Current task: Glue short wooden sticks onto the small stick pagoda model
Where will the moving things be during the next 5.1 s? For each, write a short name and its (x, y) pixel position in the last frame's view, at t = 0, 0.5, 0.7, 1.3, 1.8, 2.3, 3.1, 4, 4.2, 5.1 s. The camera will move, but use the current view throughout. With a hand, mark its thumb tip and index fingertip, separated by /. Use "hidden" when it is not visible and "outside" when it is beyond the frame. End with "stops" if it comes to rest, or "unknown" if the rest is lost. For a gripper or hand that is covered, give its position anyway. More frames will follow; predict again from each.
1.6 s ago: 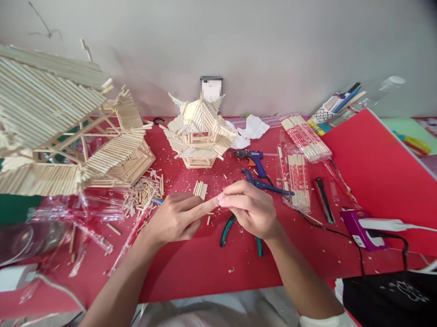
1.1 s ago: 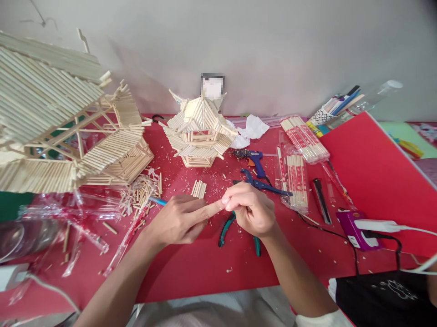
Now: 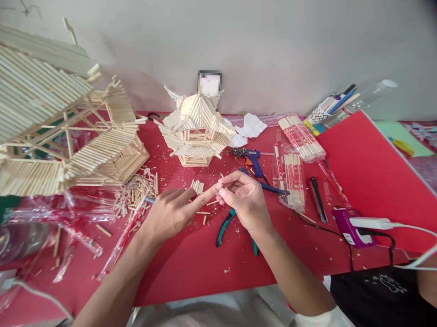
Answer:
short wooden stick: (219, 189) (218, 188) (218, 188) (219, 190) (218, 189) (217, 190) (216, 188) (205, 193) (198, 192) (201, 193)
left hand: (188, 200)/(218, 185) (190, 202)/(218, 185) (190, 202)/(218, 186) (191, 204)/(219, 187) (191, 203)/(218, 186) (191, 204)/(217, 188) (193, 204)/(215, 186) (198, 196)/(201, 196) (193, 194)/(194, 196) (200, 192)/(198, 195)
right hand: (218, 191)/(220, 185) (219, 191)/(219, 183) (217, 190)/(220, 185) (220, 193)/(221, 186) (218, 191)/(219, 185) (219, 191)/(218, 185) (221, 189)/(216, 183) (212, 188)/(213, 191) (223, 177)/(223, 190) (219, 182)/(220, 189)

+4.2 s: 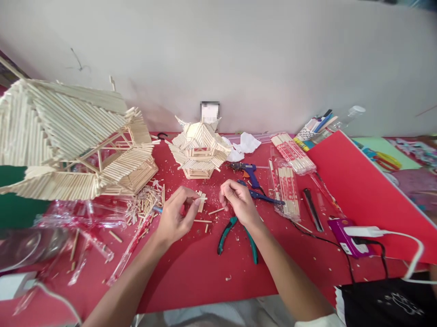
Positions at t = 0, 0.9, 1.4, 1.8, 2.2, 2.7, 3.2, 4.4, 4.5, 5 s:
right hand: (223, 186)/(223, 198) (219, 191)/(221, 197) (226, 182)/(231, 200) (219, 188)/(233, 206) (216, 193)/(217, 200) (213, 198)/(207, 195) (213, 193)/(221, 205) (217, 192)/(216, 194) (215, 194)/(221, 197) (218, 193)/(212, 196)

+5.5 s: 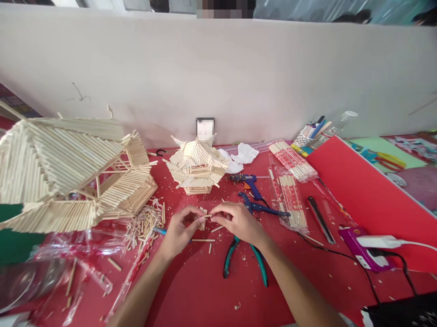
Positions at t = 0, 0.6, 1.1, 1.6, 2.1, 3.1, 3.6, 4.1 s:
short wooden stick: (208, 216) (214, 211) (215, 209) (214, 210) (215, 209) (209, 216) (205, 213) (205, 214)
left hand: (204, 218)/(204, 219) (188, 210)/(183, 223) (182, 214)/(180, 220) (177, 214)/(180, 222) (193, 213)/(188, 224) (206, 218)/(208, 219) (203, 217)/(204, 217) (202, 215)/(205, 213)
right hand: (211, 219)/(209, 218) (217, 212)/(219, 214) (217, 211)/(220, 213) (216, 212)/(219, 214) (216, 211)/(219, 213) (215, 215)/(210, 214) (218, 211)/(217, 217) (218, 210)/(225, 220)

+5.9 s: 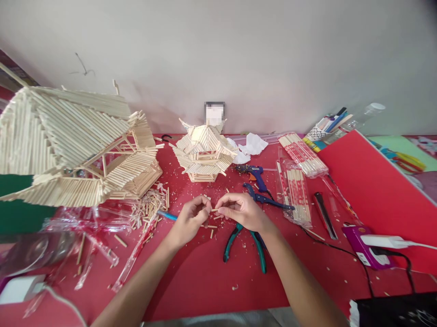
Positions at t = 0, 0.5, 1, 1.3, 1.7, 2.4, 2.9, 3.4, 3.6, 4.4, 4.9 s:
short wooden stick: (214, 210) (220, 203) (214, 205) (214, 204) (208, 198) (206, 198) (207, 198) (211, 199) stops
blue hot glue gun: (254, 171) (254, 171) (254, 171) (254, 171) (255, 169) (269, 173) (258, 191) (248, 196) stops
left hand: (212, 208)/(210, 213) (191, 196)/(182, 207) (212, 206)/(213, 207) (212, 202)/(209, 203) (209, 198)/(208, 201) (205, 197)/(205, 201) (205, 199)/(205, 200) (208, 200)/(209, 201) stops
right hand: (216, 210)/(215, 210) (222, 204)/(223, 202) (216, 208)/(215, 207) (218, 205)/(217, 204) (257, 174)/(264, 177) (270, 179)/(266, 175) (251, 197)/(257, 200) (241, 202)/(247, 203) stops

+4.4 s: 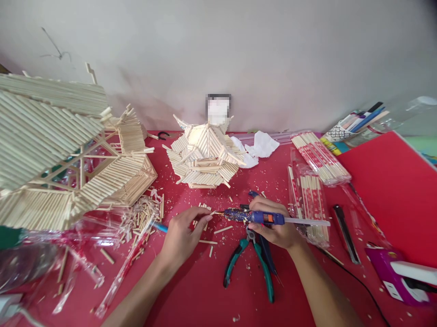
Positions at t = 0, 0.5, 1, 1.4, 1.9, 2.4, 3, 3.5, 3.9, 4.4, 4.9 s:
short wooden stick: (212, 213) (211, 211) (212, 211) (211, 209) (210, 209) (209, 208) (211, 207) (212, 208) (212, 207) stops
blue hot glue gun: (257, 216) (257, 215) (252, 215) (253, 218) (252, 220) (254, 217) (253, 218) (250, 216) (254, 213) (253, 206) (245, 201)
left hand: (209, 216)/(210, 215) (207, 215)/(209, 214) (209, 214)/(210, 214) (208, 214)/(209, 214) (204, 213)/(209, 210) (203, 211)/(207, 207) (208, 211)/(208, 211) (209, 211)/(209, 212) (207, 204)/(214, 205) (206, 196)/(213, 196) (210, 204)/(206, 206)
right hand: (248, 223)/(255, 224) (248, 222)/(253, 222) (244, 221)/(249, 220) (244, 224)/(247, 220) (243, 226)/(247, 220) (245, 223)/(249, 218) (243, 225)/(247, 221) (242, 220)/(246, 217) (245, 216)/(249, 215) (247, 209)/(250, 209) (260, 205)/(243, 187)

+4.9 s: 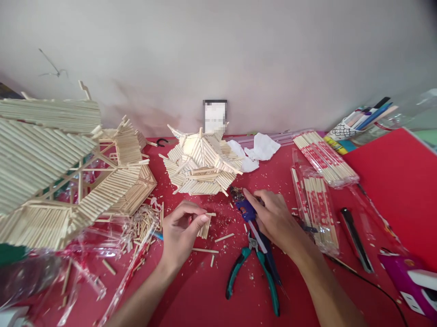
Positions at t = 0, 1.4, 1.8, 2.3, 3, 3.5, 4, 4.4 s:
short wooden stick: (210, 214) (203, 222) (205, 223) (204, 223) (208, 226) (206, 227) (208, 231) hidden
blue hot glue gun: (246, 208) (241, 225) stops
left hand: (207, 214)/(204, 216) (197, 219)/(199, 227) (198, 222)/(199, 226) (203, 224)/(202, 224) (208, 222)/(204, 224) (201, 228)/(198, 225) (204, 230)/(202, 228) (208, 217)/(215, 217)
right hand: (261, 212)/(244, 193) (237, 238)/(225, 240) (219, 236)/(216, 237) (211, 227)/(209, 231) (218, 224)/(218, 236) (244, 216)/(242, 228) (235, 215)/(237, 220) (230, 197)/(231, 201)

